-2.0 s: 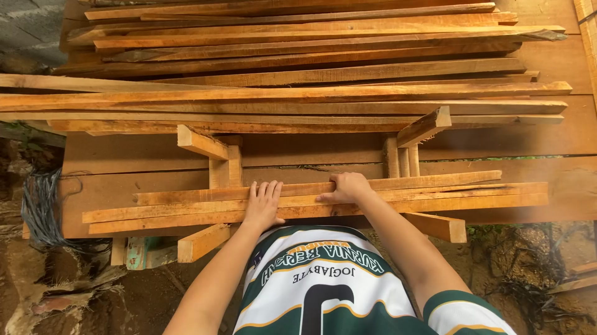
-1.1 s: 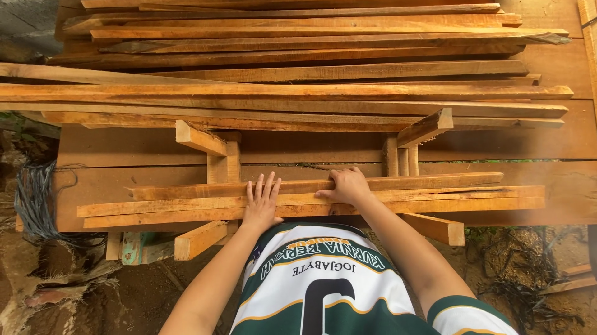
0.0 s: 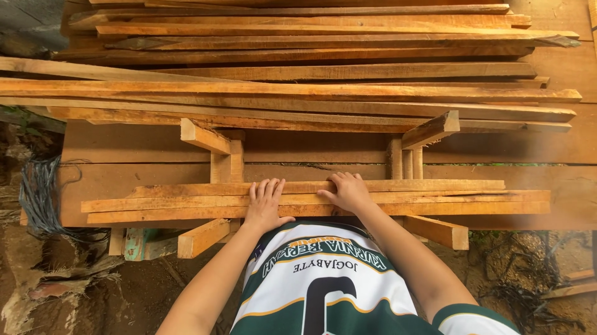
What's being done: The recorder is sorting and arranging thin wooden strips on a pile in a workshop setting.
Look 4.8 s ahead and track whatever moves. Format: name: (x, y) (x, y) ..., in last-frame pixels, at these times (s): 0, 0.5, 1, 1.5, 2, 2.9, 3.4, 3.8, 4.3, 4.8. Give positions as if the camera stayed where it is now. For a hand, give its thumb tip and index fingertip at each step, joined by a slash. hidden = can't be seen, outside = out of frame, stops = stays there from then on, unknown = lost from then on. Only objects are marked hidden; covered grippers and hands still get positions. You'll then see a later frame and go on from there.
pair of wooden strips: (315, 205) (315, 205) (315, 205) (315, 205) (315, 205) (318, 206) (310, 207) (307, 205) (295, 206) (287, 205)
left hand: (291, 221)/(283, 180) (294, 217)/(283, 182) (292, 213)/(282, 181) (294, 213)/(281, 182) (288, 221)/(280, 177) (281, 220)/(282, 180) (281, 222)/(274, 181) (296, 221)/(295, 179) (278, 223)/(280, 182) (284, 222)/(286, 178)
right hand: (321, 192)/(330, 181) (316, 194)/(329, 187) (318, 195)/(331, 186) (317, 194)/(324, 181) (315, 195)/(328, 183) (309, 205)/(325, 190) (309, 193)/(327, 188) (321, 201)/(339, 188) (306, 203)/(323, 189) (319, 197)/(338, 187)

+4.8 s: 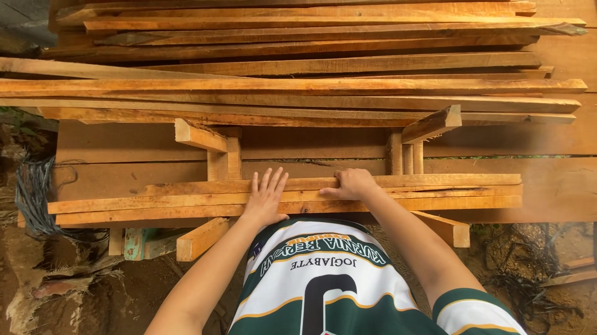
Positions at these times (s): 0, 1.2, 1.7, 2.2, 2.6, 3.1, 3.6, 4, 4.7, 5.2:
short wooden strip: (331, 183) (319, 182) (319, 182) (324, 181) (321, 182) (326, 176) stops
pair of wooden strips: (287, 202) (277, 202) (277, 202) (281, 201) (274, 202) (282, 190) stops
orange wooden strip: (332, 22) (332, 22) (332, 22) (332, 22) (332, 22) (332, 22) (332, 22) (331, 18) (329, 46) (321, 119)
left hand: (284, 218)/(285, 174) (281, 216)/(281, 175) (280, 216)/(284, 175) (280, 215)/(284, 174) (288, 214)/(282, 174) (296, 174)/(285, 182) (278, 91)/(269, 84) (286, 29)/(268, 18) (285, 67)/(270, 47) (283, 131)/(275, 112)
right hand: (320, 193)/(339, 183) (318, 220)/(316, 174) (316, 220)/(317, 174) (325, 215)/(322, 173) (317, 197)/(329, 176) (314, 182)/(334, 181) (334, 89)/(345, 87) (346, 34)/(366, 9) (349, 62)/(366, 39) (361, 132)/(373, 112)

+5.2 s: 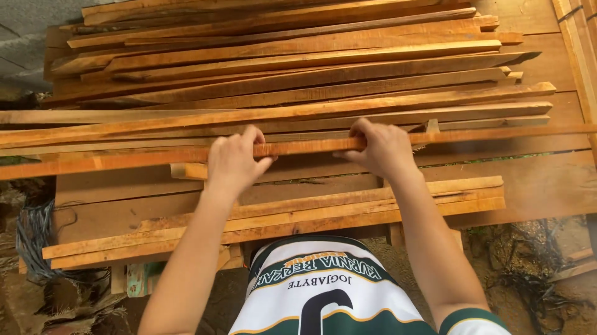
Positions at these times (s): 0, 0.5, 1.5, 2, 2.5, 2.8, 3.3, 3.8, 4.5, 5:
orange wooden strip: (303, 147) (312, 200) (304, 220) (305, 209) (305, 210) (310, 208) (311, 216) stops
left hand: (268, 161)/(258, 143) (278, 213)/(276, 195) (273, 233)/(271, 218) (273, 226)/(270, 214) (274, 224)/(270, 209) (270, 221)/(267, 208) (268, 230)/(266, 216) (267, 231)/(268, 217) (273, 233)/(270, 218) (285, 228)/(273, 216)
right hand: (345, 155)/(354, 135) (327, 207)/(332, 190) (330, 227)/(331, 210) (326, 224)/(332, 207) (324, 216)/(323, 200) (325, 216)/(323, 200) (324, 223)/(323, 208) (322, 226)/(322, 212) (312, 204)/(324, 186) (305, 187)/(318, 182)

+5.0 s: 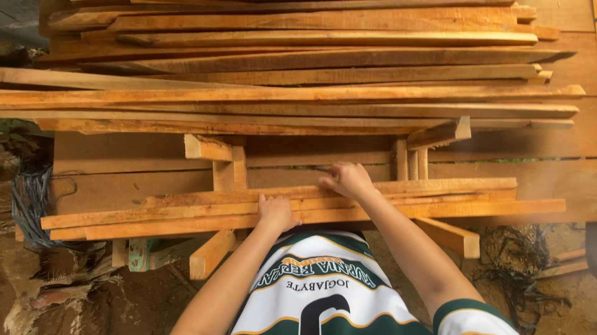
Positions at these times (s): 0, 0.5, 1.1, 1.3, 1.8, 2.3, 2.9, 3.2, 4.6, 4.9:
long golden wooden strip: (293, 94) (302, 101) (316, 144) (312, 185) (306, 204) (305, 207) (310, 207) (311, 202) (309, 167) (311, 166)
long pale wooden strip: (291, 109) (291, 109) (291, 109) (291, 109) (291, 109) (291, 109) (291, 109) (291, 109) (291, 109) (304, 109)
left hand: (297, 220)/(284, 207) (274, 112)/(269, 96) (303, 159)/(296, 134) (301, 196)/(291, 177) (300, 213)/(295, 197) (298, 220)/(293, 201) (296, 219)/(288, 204) (297, 218)/(291, 196) (298, 171)/(296, 158) (281, 128)/(269, 99)
right hand: (320, 181)/(332, 176) (329, 113)/(333, 93) (353, 152)/(362, 132) (349, 192)/(356, 175) (332, 213)/(335, 196) (331, 214)/(336, 199) (331, 216)/(336, 202) (329, 211)/(333, 196) (329, 172)/(331, 156) (337, 127)/(348, 100)

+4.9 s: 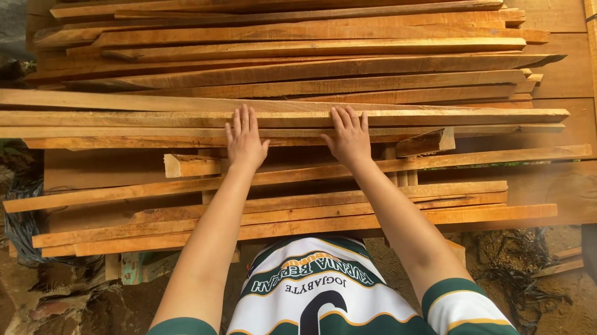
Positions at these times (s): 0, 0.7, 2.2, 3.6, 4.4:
long golden wooden strip: (300, 173) (300, 173) (300, 173) (297, 181) (293, 194)
long pale wooden strip: (287, 119) (297, 118) (297, 218) stops
left hand: (266, 138)/(252, 108) (263, 127)/(262, 108) (293, 239)/(284, 210) (283, 190)/(269, 175) (282, 206)/(273, 191)
right hand: (323, 134)/(334, 107) (338, 125)/(350, 105) (327, 221)/(331, 209) (313, 185)/(323, 173) (316, 205)/(319, 188)

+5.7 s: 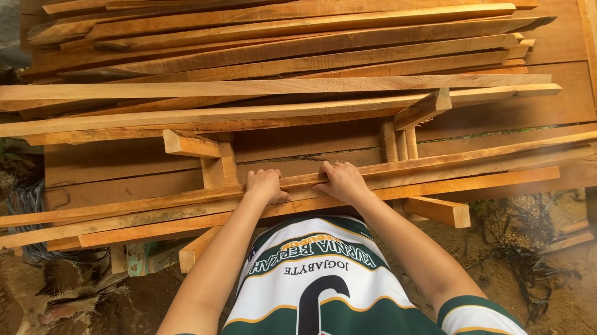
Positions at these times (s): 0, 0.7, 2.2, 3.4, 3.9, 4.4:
pale tapered wooden strip: (274, 87) (274, 87) (274, 87) (267, 76) (277, 56) (297, 176)
left hand: (288, 198)/(279, 181) (292, 203)/(279, 182) (290, 205)/(281, 175) (263, 108)/(256, 87) (243, 89)/(240, 65) (270, 187)/(265, 167)
right hand: (319, 187)/(325, 174) (312, 187)/(315, 173) (300, 185)/(302, 172) (306, 106)/(309, 78) (316, 88)/(320, 54) (334, 176)/(334, 154)

